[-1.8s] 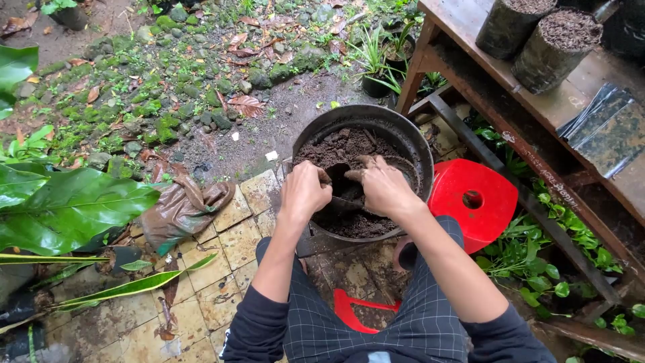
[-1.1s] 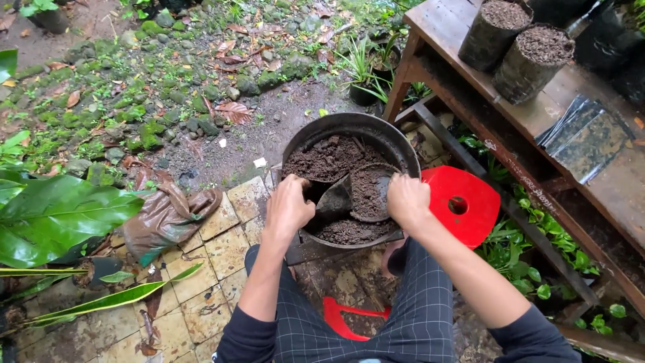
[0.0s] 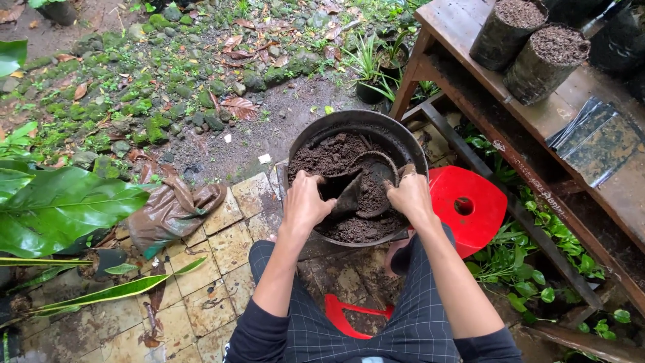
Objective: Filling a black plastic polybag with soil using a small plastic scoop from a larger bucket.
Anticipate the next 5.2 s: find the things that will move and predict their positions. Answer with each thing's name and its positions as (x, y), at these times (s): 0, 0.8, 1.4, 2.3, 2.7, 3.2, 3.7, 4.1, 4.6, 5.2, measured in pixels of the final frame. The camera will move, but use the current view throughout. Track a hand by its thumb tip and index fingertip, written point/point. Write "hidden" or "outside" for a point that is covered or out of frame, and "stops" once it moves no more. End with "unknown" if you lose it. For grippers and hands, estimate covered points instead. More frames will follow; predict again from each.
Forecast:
round shallow plastic scoop: (371, 185) (411, 171) (399, 179) (376, 166) (374, 165) (370, 170) (365, 167) (363, 165) (355, 151) (356, 139)
left hand: (334, 206)/(324, 189) (345, 204)/(331, 185) (356, 213)/(338, 180) (351, 212)/(334, 174) (351, 213)/(336, 174) (354, 213)/(335, 171) (357, 213)/(335, 173) (356, 211)/(334, 172) (356, 215)/(336, 175) (351, 214)/(333, 174)
right hand: (387, 184)/(400, 179) (436, 169)/(430, 182) (433, 168)/(428, 184) (403, 176)/(399, 185) (402, 166)/(399, 180) (396, 180)/(397, 185) (392, 171)/(390, 180) (387, 174)/(391, 172) (369, 164)/(375, 149) (369, 148)/(373, 155)

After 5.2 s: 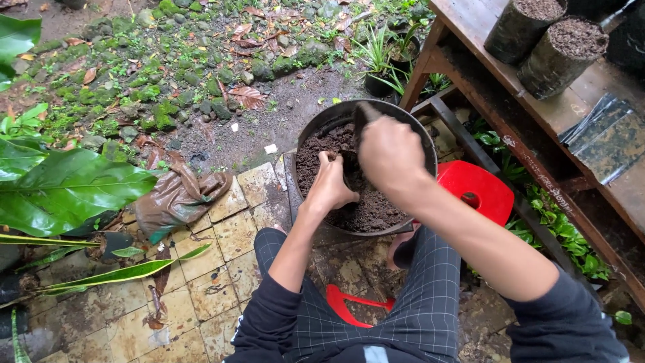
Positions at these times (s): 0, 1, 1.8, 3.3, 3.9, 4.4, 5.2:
black plastic polybag: (350, 172) (353, 177) (348, 175) (357, 179) (357, 178) (348, 179) (376, 190)
round shallow plastic scoop: (367, 126) (397, 163) (394, 157) (367, 134) (400, 155) stops
left hand: (358, 203)/(341, 163) (346, 205)/(336, 164) (340, 201)/(333, 163) (361, 198)/(351, 161) (348, 206)/(345, 164) (341, 203)/(343, 166) (355, 185)/(341, 164)
right hand: (379, 136)/(383, 143) (414, 160)/(415, 159) (414, 164)/(415, 171) (378, 146)/(381, 149) (420, 150)/(424, 150) (361, 170)/(374, 166) (398, 189)/(394, 190)

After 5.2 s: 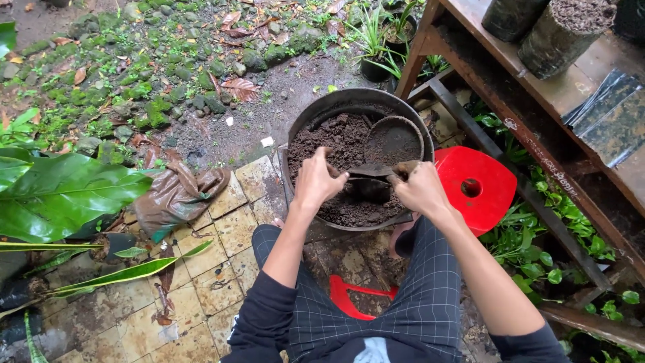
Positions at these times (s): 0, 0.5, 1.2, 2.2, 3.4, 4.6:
black plastic polybag: (369, 185) (387, 177) (386, 177) (326, 230) (303, 241) (316, 234)
left hand: (347, 180)/(332, 159) (369, 175)/(359, 156) (362, 165)/(363, 162) (297, 218)/(301, 216) (296, 249)/(269, 234) (310, 245)/(275, 233)
right hand: (391, 183)/(388, 184) (420, 192)/(415, 197) (416, 186)/(421, 186) (353, 223)/(358, 236) (312, 241)/(325, 242) (331, 244)/(343, 262)

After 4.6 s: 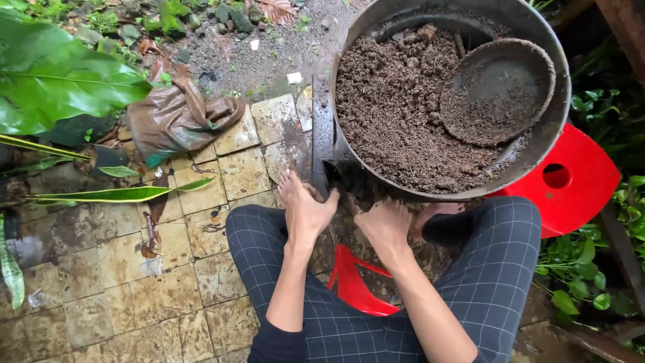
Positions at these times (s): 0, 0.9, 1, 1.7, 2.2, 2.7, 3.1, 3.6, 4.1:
left hand: (342, 194)/(297, 170) (318, 206)/(286, 173) (324, 204)/(291, 169) (316, 180)/(294, 138) (331, 190)/(305, 153) (326, 191)/(309, 159) (323, 189)/(300, 153) (322, 186)/(297, 144) (322, 188)/(296, 150)
right hand: (363, 200)/(375, 225) (358, 193)/(364, 206) (364, 193)/(370, 207) (374, 192)/(370, 209) (370, 204)/(378, 218) (365, 199)/(366, 214) (361, 196)/(360, 206) (361, 189)/(359, 200) (364, 184)/(360, 189)

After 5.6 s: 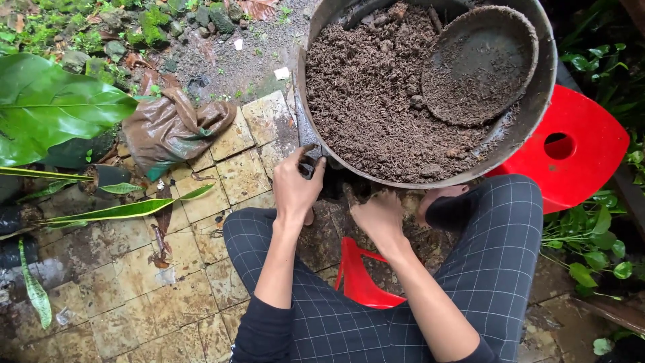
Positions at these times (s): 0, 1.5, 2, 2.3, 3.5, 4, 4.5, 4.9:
black plastic polybag: (341, 183) (344, 186) (351, 220) (356, 231) (357, 156) (363, 141) (338, 130) (338, 128)
left hand: (321, 162)/(312, 147) (285, 175)/(293, 176) (314, 186)/(339, 206) (322, 208)/(350, 209) (291, 157)/(341, 141) (313, 138)/(354, 117) (300, 137)/(345, 122) (275, 139)/(324, 104)
right hand: (349, 206)/(356, 212) (369, 203)/(370, 200) (398, 235)/(374, 206) (399, 246)/(392, 197) (399, 136)/(413, 45) (369, 159)/(376, 134) (263, 187)/(282, 139) (508, 73)/(516, 28)

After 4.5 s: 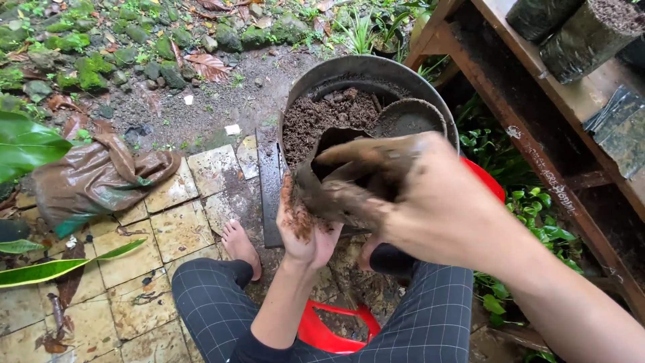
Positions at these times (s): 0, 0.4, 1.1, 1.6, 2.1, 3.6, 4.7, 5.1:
black plastic polybag: (335, 171) (328, 172) (294, 167) (309, 161) (298, 153) (266, 141) (261, 141) (261, 134)
round shallow plastic scoop: (408, 125) (408, 125) (408, 125) (408, 125) (408, 125) (408, 125) (353, 103) (361, 158)
left hand: (286, 181)/(325, 169) (274, 179)/(317, 153) (241, 183)/(280, 155) (252, 177)/(284, 166) (250, 163)/(289, 136) (217, 176)/(253, 132) (208, 178)/(244, 135) (210, 159)/(252, 123)
right hand: (319, 201)/(312, 172) (460, 137)/(463, 115) (497, 226)/(500, 213) (523, 241)/(517, 229) (499, 205)/(500, 192) (406, 134)/(459, 83) (390, 120)/(379, 95) (410, 155)/(383, 139)

